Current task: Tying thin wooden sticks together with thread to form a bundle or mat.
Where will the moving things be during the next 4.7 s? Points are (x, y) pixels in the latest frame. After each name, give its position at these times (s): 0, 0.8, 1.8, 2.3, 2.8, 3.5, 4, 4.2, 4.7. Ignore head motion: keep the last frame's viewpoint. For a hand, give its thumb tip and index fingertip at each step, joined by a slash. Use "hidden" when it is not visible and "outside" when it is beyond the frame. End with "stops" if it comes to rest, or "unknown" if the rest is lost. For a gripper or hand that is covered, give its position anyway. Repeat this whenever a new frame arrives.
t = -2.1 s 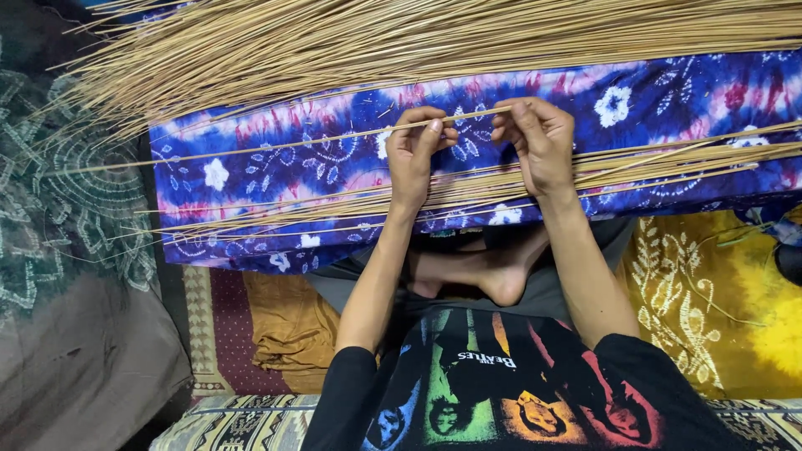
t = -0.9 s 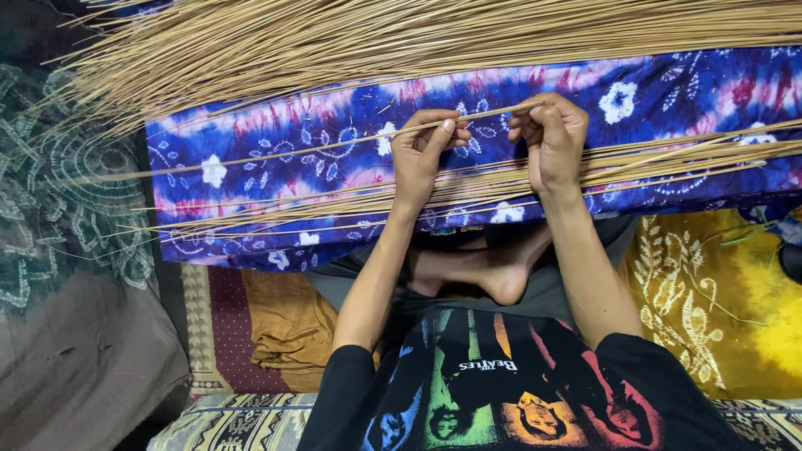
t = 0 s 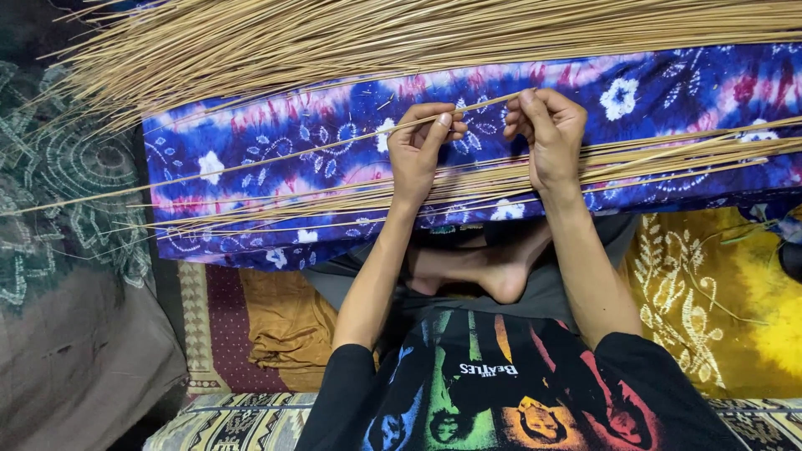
thin wooden stick: (257, 163) (277, 132) (377, 110) (410, 107) (434, 105) (463, 107) (476, 99) (478, 96) (456, 110)
left hand: (447, 115)/(452, 106) (444, 116)/(450, 104) (444, 106)/(449, 97) (430, 108)/(436, 98) (423, 108)/(428, 98) (436, 115)/(443, 104) (399, 107)/(416, 101) (384, 106)/(404, 98) (437, 115)/(445, 108)
right hand: (525, 93)/(514, 104) (504, 106)/(494, 97) (517, 93)/(517, 88) (517, 88)/(516, 85) (512, 92)/(510, 87) (492, 108)/(488, 99) (530, 89)/(525, 88) (534, 85)/(523, 87) (507, 102)/(508, 95)

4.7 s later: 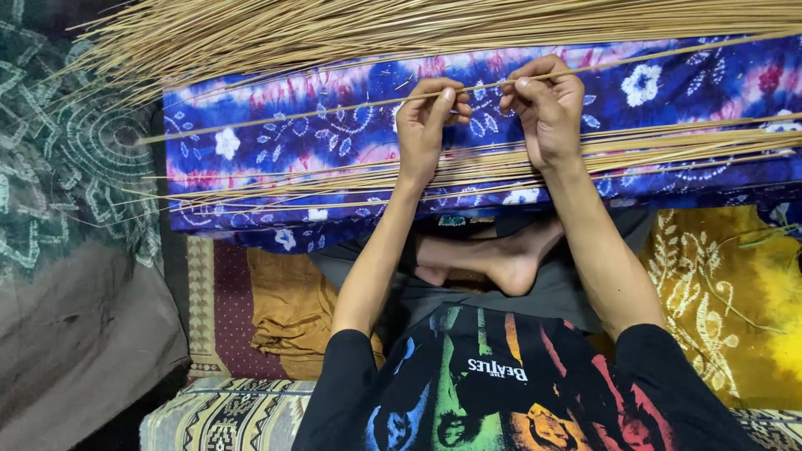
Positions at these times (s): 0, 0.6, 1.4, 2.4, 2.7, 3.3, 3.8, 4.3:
thin wooden stick: (470, 89) (450, 85) (421, 104) (427, 102) (459, 81) (507, 77) (477, 83) (454, 88)
left hand: (451, 92)/(459, 86) (437, 89)/(445, 80) (454, 101)/(459, 89) (461, 98)/(468, 89) (440, 86)/(449, 78) (438, 88)/(447, 81) (434, 90)/(439, 82) (451, 94)/(455, 84)
right hand: (520, 82)/(522, 75) (519, 82)/(514, 76) (530, 86)/(528, 76) (530, 74)/(529, 71) (531, 76)/(539, 58) (523, 75)/(525, 69) (524, 78)/(518, 71) (527, 78)/(516, 72)

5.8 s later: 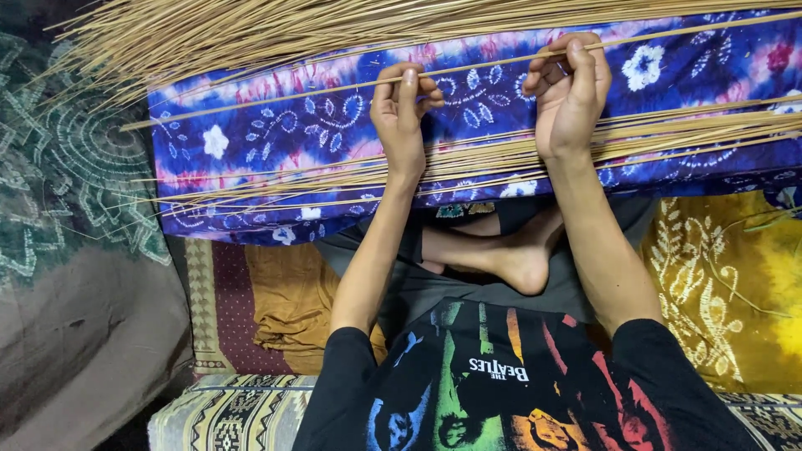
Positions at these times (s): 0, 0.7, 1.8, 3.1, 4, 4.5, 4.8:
thin wooden stick: (464, 68) (499, 64) (521, 65) (591, 54) (628, 51) (658, 47) (675, 46)
left hand: (411, 77)/(419, 67) (421, 75)/(435, 59) (438, 83)/(452, 75) (441, 83)/(458, 77) (438, 85)/(456, 77) (414, 84)/(443, 75) (398, 85)/(434, 77)
right hand: (575, 46)/(563, 48) (538, 55)/(535, 50) (536, 60)/(539, 53) (510, 72)/(508, 65) (510, 76)/(510, 69) (525, 69)/(522, 62) (519, 73)/(513, 65)

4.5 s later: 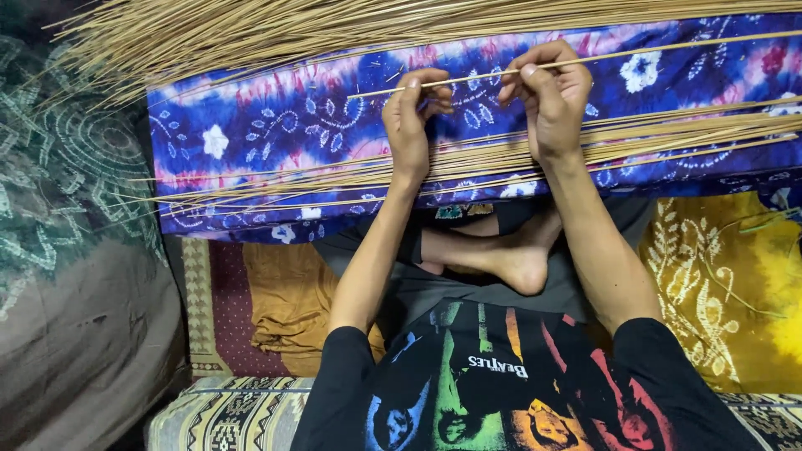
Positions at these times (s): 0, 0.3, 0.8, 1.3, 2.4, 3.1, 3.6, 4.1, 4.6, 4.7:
thin wooden stick: (658, 48) (675, 47) (662, 51) (628, 50) (552, 58) (509, 78) (501, 84) (495, 83) (497, 74) (481, 72)
left hand: (415, 83)/(444, 74) (400, 83)/(435, 76) (433, 84)/(446, 76) (445, 90)/(452, 80) (444, 86)/(450, 76) (448, 87)/(454, 79) (452, 93)/(458, 84) (453, 98)/(455, 85) (438, 90)/(440, 78) (422, 85)/(423, 77)
right hand: (526, 69)/(523, 62) (520, 72)/(514, 65) (500, 82)/(497, 73) (510, 78)/(508, 71) (508, 72)/(504, 63) (502, 79)/(495, 75) (497, 87)/(489, 81) (498, 86)/(490, 79) (524, 66)/(515, 60) (535, 60)/(528, 56)

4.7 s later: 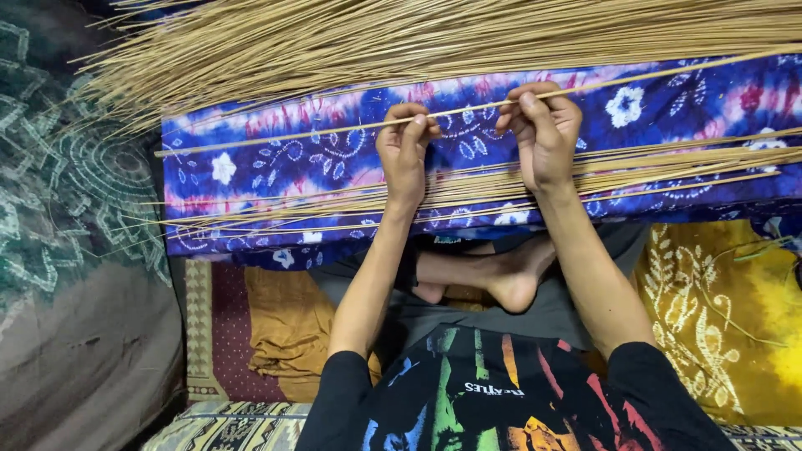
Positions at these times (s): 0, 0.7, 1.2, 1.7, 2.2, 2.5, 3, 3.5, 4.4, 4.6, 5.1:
thin wooden stick: (476, 108) (416, 112) (411, 110) (414, 126) (410, 129) (373, 143) (360, 134) (380, 126) (357, 123) (353, 127) (328, 131)
left hand: (422, 118)/(423, 111) (429, 103)/(441, 111) (418, 106)/(430, 111) (424, 118)/(438, 123) (404, 122)/(424, 126) (421, 129)/(436, 132) (386, 120)/(410, 122) (414, 113)/(424, 115) (426, 109)/(428, 107) (413, 110)/(416, 107) (416, 112)/(418, 111)
right hand: (525, 98)/(519, 94) (525, 91)/(515, 90) (551, 91)/(538, 88) (519, 107)/(506, 104) (547, 96)/(537, 92) (525, 107)/(516, 105) (531, 101)/(519, 96) (526, 104)/(516, 96) (522, 98)/(513, 92) (557, 90)/(542, 84) (540, 98)/(527, 93)

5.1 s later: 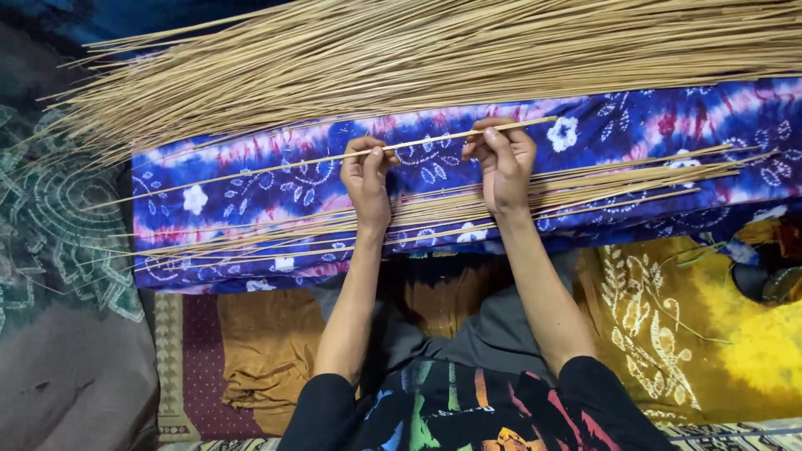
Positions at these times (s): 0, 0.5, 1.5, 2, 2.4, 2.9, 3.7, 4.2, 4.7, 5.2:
thin wooden stick: (294, 164) (286, 163) (237, 179) (223, 182) (242, 185) (254, 185) (257, 165) (251, 166) (295, 159) (288, 159)
left hand: (378, 145)/(380, 143) (391, 143)/(393, 140) (418, 143)/(417, 138) (417, 140)/(419, 136) (420, 142)/(421, 138) (415, 140)/(417, 136) (401, 138)/(411, 134) stops
right hand: (489, 130)/(479, 126) (479, 133)/(473, 126) (489, 130)/(475, 125) (479, 130)/(465, 127) (483, 128)/(466, 125) (474, 130)/(461, 126) (503, 119)/(482, 123) (516, 119)/(485, 124) (475, 130)/(467, 126) (462, 132)/(455, 129)

